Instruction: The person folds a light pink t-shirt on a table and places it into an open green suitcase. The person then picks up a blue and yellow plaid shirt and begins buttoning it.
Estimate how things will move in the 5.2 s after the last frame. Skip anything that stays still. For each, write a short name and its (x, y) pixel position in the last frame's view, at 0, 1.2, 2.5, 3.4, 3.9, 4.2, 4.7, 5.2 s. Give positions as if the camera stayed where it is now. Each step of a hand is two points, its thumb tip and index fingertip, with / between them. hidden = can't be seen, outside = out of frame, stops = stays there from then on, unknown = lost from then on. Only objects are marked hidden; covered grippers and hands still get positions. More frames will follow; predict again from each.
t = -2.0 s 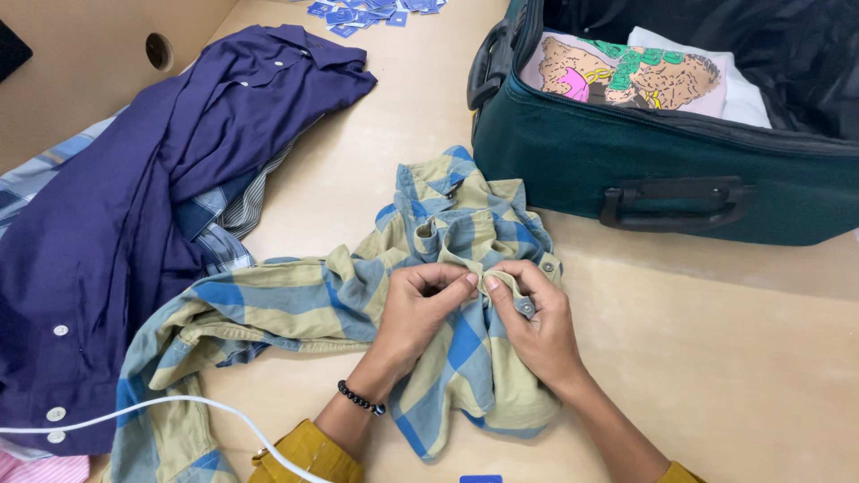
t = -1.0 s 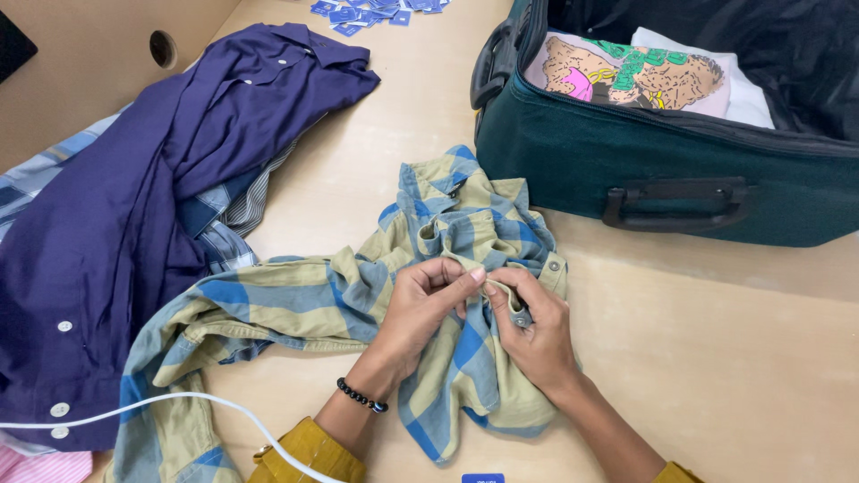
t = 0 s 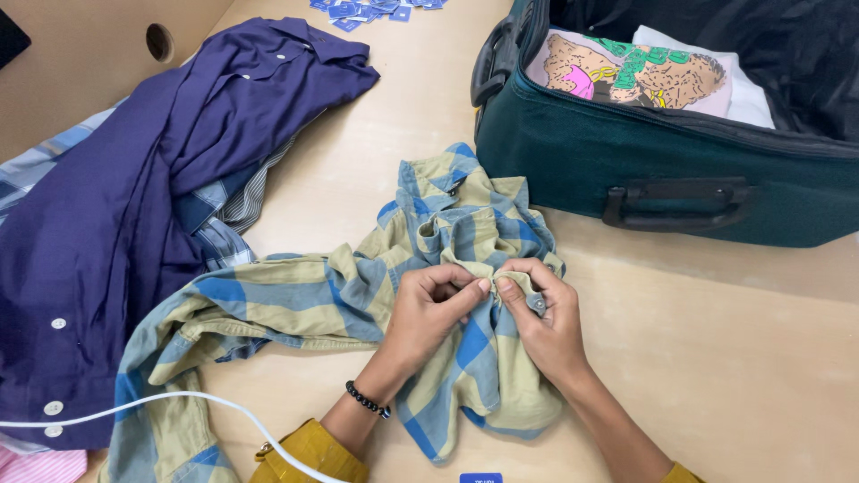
blue and yellow plaid shirt: (476, 298) (482, 298) (483, 299) (464, 292) (465, 339) (472, 343) (463, 355) (461, 333)
left hand: (484, 287)/(484, 293) (480, 291)/(472, 293) (488, 295)/(488, 296) (385, 241)/(401, 241) (370, 229)/(395, 291) (454, 296)/(432, 231) (428, 288)/(409, 262) (375, 195)/(401, 176)
right hand: (499, 282)/(497, 280) (497, 282)/(493, 282) (502, 281)/(500, 283) (594, 256)/(588, 251) (666, 390)/(625, 361) (570, 271)/(573, 238) (550, 258)/(580, 254) (604, 172)/(601, 151)

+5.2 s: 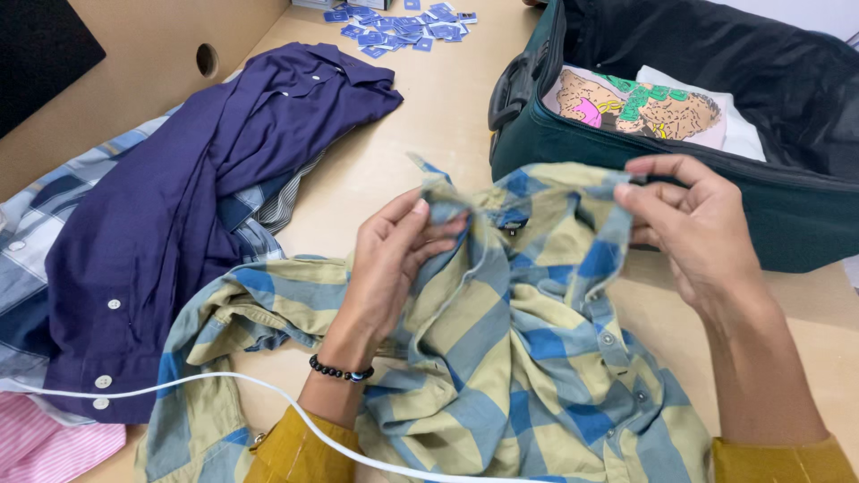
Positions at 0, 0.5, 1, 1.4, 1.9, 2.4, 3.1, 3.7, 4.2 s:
left hand: (423, 205)/(445, 190) (475, 275)/(466, 263) (476, 271)/(469, 265) (492, 293)/(486, 296) (486, 284)/(488, 273) (491, 267)/(490, 257) (488, 280)/(485, 276) (497, 272)/(493, 257) (494, 270)/(495, 265)
right hand: (626, 197)/(623, 179) (521, 261)/(529, 266) (579, 248)/(566, 265) (520, 293)/(527, 286) (527, 274)/(532, 272) (522, 272)/(520, 268) (594, 259)/(586, 255) (534, 282)/(529, 277) (514, 275)/(510, 272)

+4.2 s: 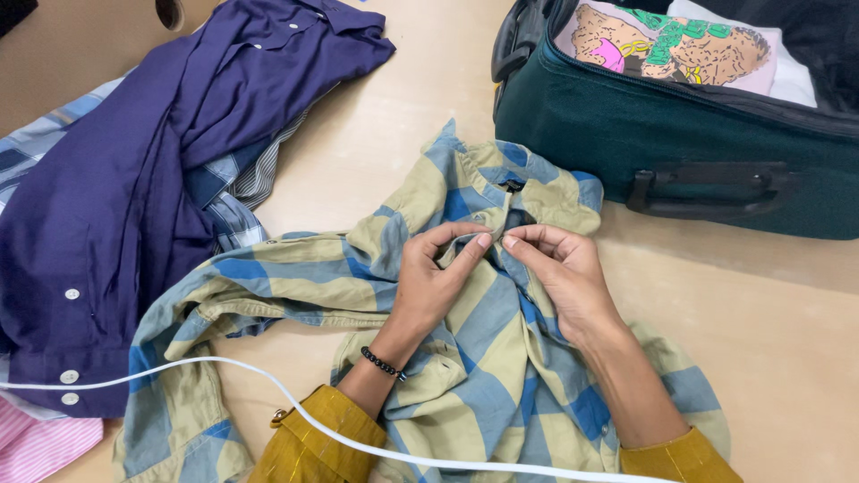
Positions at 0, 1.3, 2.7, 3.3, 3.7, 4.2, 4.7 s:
left hand: (487, 239)/(488, 233) (490, 257)/(488, 235) (486, 248)/(481, 239) (486, 250)/(477, 242) (482, 243)/(483, 246) (507, 266)/(493, 238) (488, 238)/(485, 250)
right hand: (510, 243)/(505, 240) (498, 247)/(501, 224) (503, 242)/(520, 237) (496, 245)/(514, 232) (497, 249)/(519, 229) (547, 211)/(570, 205) (541, 286)/(550, 275)

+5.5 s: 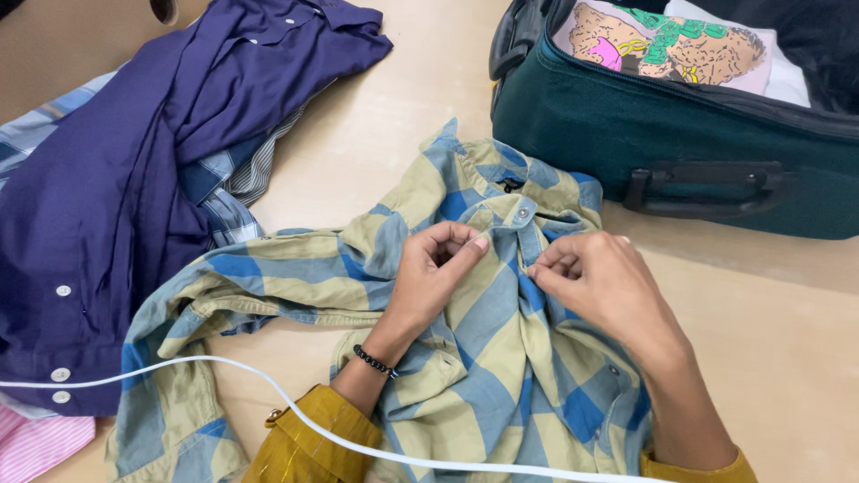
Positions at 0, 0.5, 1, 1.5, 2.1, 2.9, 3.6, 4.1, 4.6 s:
left hand: (483, 242)/(484, 247) (477, 246)/(476, 251) (491, 257)/(486, 255) (489, 258)/(485, 250) (494, 261)/(493, 253) (498, 258)/(494, 250) (488, 246)/(481, 244) (481, 252)/(464, 243) (483, 251)/(477, 244)
right hand: (535, 271)/(541, 266) (539, 265)/(544, 270) (502, 263)/(497, 270) (507, 253)/(502, 266) (505, 249)/(501, 255) (504, 249)/(504, 246) (519, 233)/(524, 221) (503, 213)/(514, 192) (516, 247)/(524, 235)

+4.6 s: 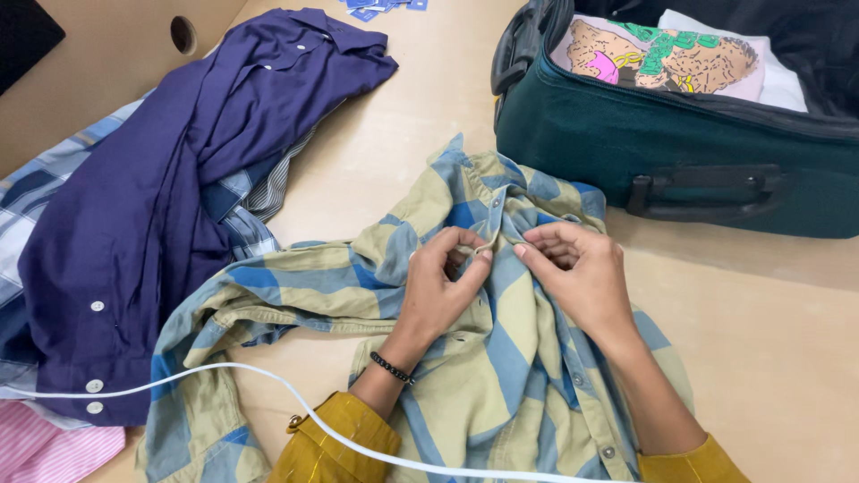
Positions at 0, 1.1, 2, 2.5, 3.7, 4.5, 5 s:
left hand: (487, 255)/(481, 249) (491, 255)/(488, 251) (489, 255)/(493, 244) (496, 259)/(495, 252) (494, 257)/(488, 252) (481, 247)/(487, 253) (469, 235)/(453, 222)
right hand: (519, 251)/(527, 239) (506, 254)/(515, 242) (513, 247)/(537, 242) (511, 251)/(534, 250) (510, 253)/(528, 247) (501, 257)/(516, 255) (510, 192)/(518, 189)

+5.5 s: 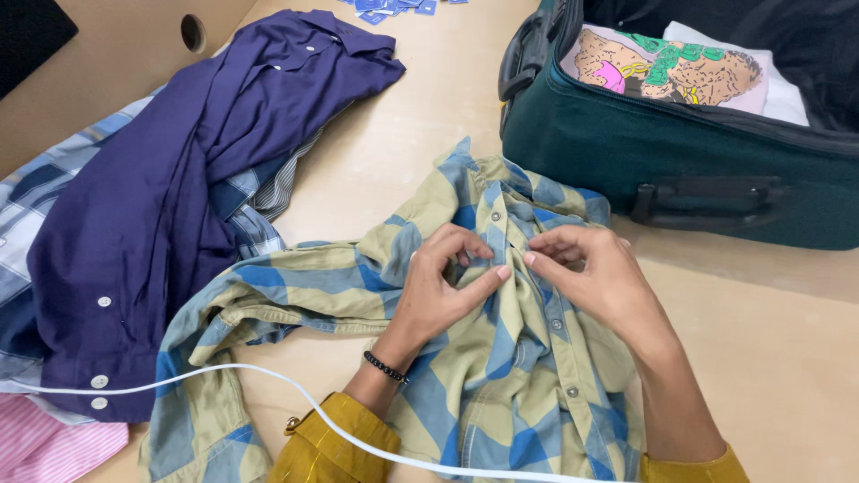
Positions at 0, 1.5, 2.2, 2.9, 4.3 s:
left hand: (505, 271)/(485, 260) (478, 262)/(479, 262) (483, 265)/(487, 261) (478, 258)/(488, 258) (488, 255)/(490, 254)
right hand: (527, 259)/(532, 246) (490, 274)/(495, 279) (495, 263)/(493, 269) (502, 260)/(500, 253) (504, 255)/(529, 250)

